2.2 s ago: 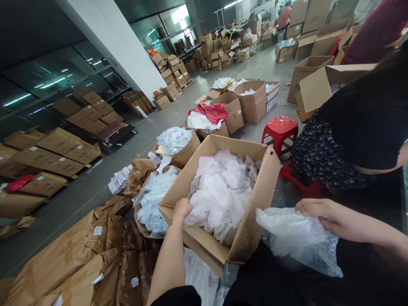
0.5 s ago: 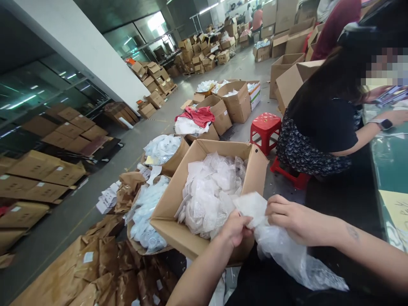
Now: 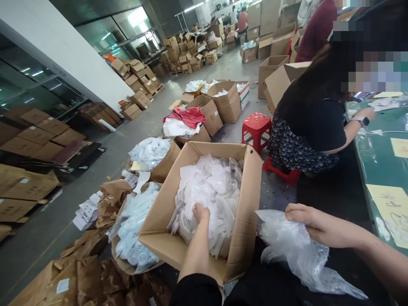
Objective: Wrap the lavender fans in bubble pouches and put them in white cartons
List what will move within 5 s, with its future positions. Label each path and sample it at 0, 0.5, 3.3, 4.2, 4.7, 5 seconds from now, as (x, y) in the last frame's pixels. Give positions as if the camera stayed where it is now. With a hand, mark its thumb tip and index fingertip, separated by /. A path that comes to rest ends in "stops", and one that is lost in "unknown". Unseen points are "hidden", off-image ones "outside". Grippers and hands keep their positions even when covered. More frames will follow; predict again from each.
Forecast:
bunch of bubble pouches: (303, 253) (288, 250) hidden outside outside outside
left hand: (209, 207)/(199, 203) (233, 214)/(238, 209) outside unknown
right hand: (311, 229)/(286, 225) (290, 229)/(272, 237) unknown

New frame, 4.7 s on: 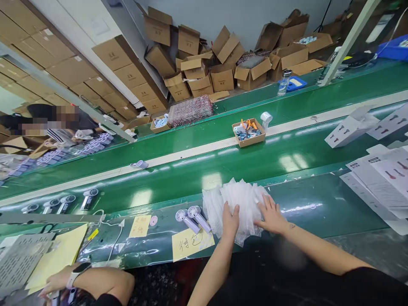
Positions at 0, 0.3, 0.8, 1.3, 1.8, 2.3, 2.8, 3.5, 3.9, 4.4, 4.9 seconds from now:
bunch of bubble pouches: (237, 209) (238, 208) (246, 203) stops
lavender handheld fan: (198, 218) (198, 216) (198, 215) (338, 208) (329, 232) (323, 230) (331, 234) (349, 230) (312, 207) (303, 202) (301, 194)
clear bubble pouch: hidden hidden (279, 200) (276, 199) (283, 196) (292, 188) (301, 192) (341, 225) (309, 207) (300, 202) (298, 194)
small white carton: hidden hidden hidden hidden hidden hidden hidden hidden outside outside (300, 187)
left hand: (234, 205)/(226, 202) (204, 217)/(201, 224) (203, 213)/(203, 224) (315, 223)/(304, 216) (295, 207)/(298, 209) (305, 212)/(307, 209) (305, 223)/(312, 220) (346, 221)/(336, 212) (321, 201)/(313, 200) (310, 199)/(294, 191) (310, 198)/(300, 197)
right hand: (255, 222)/(256, 202) (256, 215)/(259, 193) (290, 193)/(289, 189) (339, 197)/(333, 195) (338, 226)/(320, 211) (323, 217)/(321, 215) (330, 220)/(328, 214) (389, 224)/(379, 228) outside outside (330, 187)/(323, 187)

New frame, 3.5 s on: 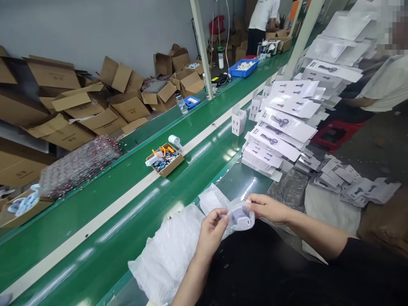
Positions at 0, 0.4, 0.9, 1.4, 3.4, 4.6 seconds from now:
lavender handheld fan: (241, 218) (226, 208) (217, 211) (210, 208) hidden hidden
lavender handheld fan: outside outside outside outside (152, 271) (247, 222)
clear bubble pouch: (238, 216) (225, 210) (215, 213) (208, 208) hidden hidden
clear bubble pouch: hidden hidden hidden hidden (206, 219) (215, 207)
small white carton: hidden (298, 155) (274, 144) (221, 191) (204, 152) (204, 152)
left hand: (229, 219)/(228, 211) (220, 206)/(220, 205) (206, 215)/(198, 212) (204, 216)/(199, 218) (161, 261)/(171, 261) (217, 214)/(220, 215)
right hand: (245, 206)/(248, 208) (283, 165)/(284, 158) (285, 140)/(282, 137) (225, 187)/(222, 190) (206, 215)/(208, 216) (238, 219)/(231, 211)

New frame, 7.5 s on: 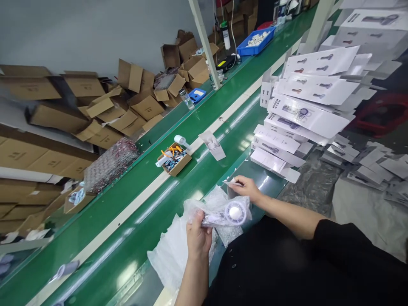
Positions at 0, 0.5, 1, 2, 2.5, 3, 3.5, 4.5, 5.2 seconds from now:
bunch of bubble pouches: (173, 253) (173, 253) (173, 253) (173, 253) (173, 253) (173, 253) (173, 253) (180, 259) (186, 253)
lavender handheld fan: (223, 216) (236, 203) (252, 209) hidden hidden hidden hidden hidden hidden
clear bubble pouch: (220, 213) (237, 205) (252, 209) hidden hidden hidden hidden hidden hidden
clear bubble pouch: hidden hidden hidden (223, 216) (223, 216) (223, 216) (223, 216) (214, 224) (211, 225)
small white carton: (235, 188) (244, 190) (249, 207) (204, 164) (214, 153) stops
left hand: (203, 210)/(201, 215) (232, 218)/(236, 217) (246, 215)/(247, 202) unknown
right hand: (230, 185)/(232, 186) (241, 193)/(235, 188) (257, 225)/(246, 190) (194, 177)/(191, 163) (206, 211)/(210, 210) (201, 236)/(206, 232) (223, 229)/(220, 211) (208, 222)/(211, 204) (213, 235)/(211, 216)

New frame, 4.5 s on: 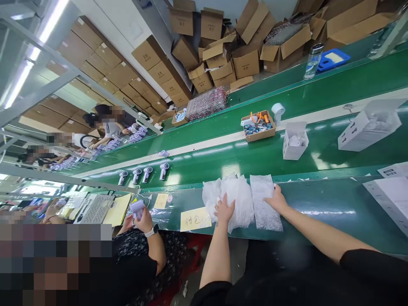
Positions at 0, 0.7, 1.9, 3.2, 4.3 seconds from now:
bunch of bubble pouches: (228, 201) (235, 201) (245, 199) stops
lavender handheld fan: hidden hidden (209, 192) (321, 231) (329, 233)
clear bubble pouch: (266, 202) (264, 201) (272, 199) hidden (319, 216)
left hand: (233, 200)/(224, 194) (205, 196)/(199, 195) (221, 199)/(215, 197) unknown
right hand: (264, 197)/(273, 185) (264, 209)/(268, 195) (279, 197)/(281, 195) (311, 226)/(309, 214) (334, 226)/(342, 230)

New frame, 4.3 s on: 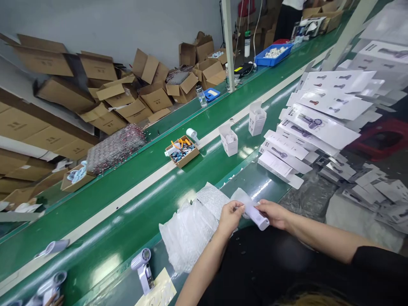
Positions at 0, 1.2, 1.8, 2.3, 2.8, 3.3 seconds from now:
lavender handheld fan: (254, 213) (218, 198) (243, 191) (241, 194) hidden hidden
clear bubble pouch: (244, 205) (215, 199) (243, 191) (241, 194) hidden hidden
small white carton: hidden (253, 184) (243, 193) (238, 193) (221, 152) (212, 150)
left hand: (245, 207)/(245, 209) (207, 202)/(204, 202) (235, 195)/(239, 191) (248, 209)/(248, 203) (171, 242)/(171, 241) unknown
right hand: (253, 206)/(258, 206) (258, 199)/(259, 189) (241, 205)/(238, 188) (245, 202)/(239, 189) (229, 159)/(225, 146) (220, 155)/(220, 147)

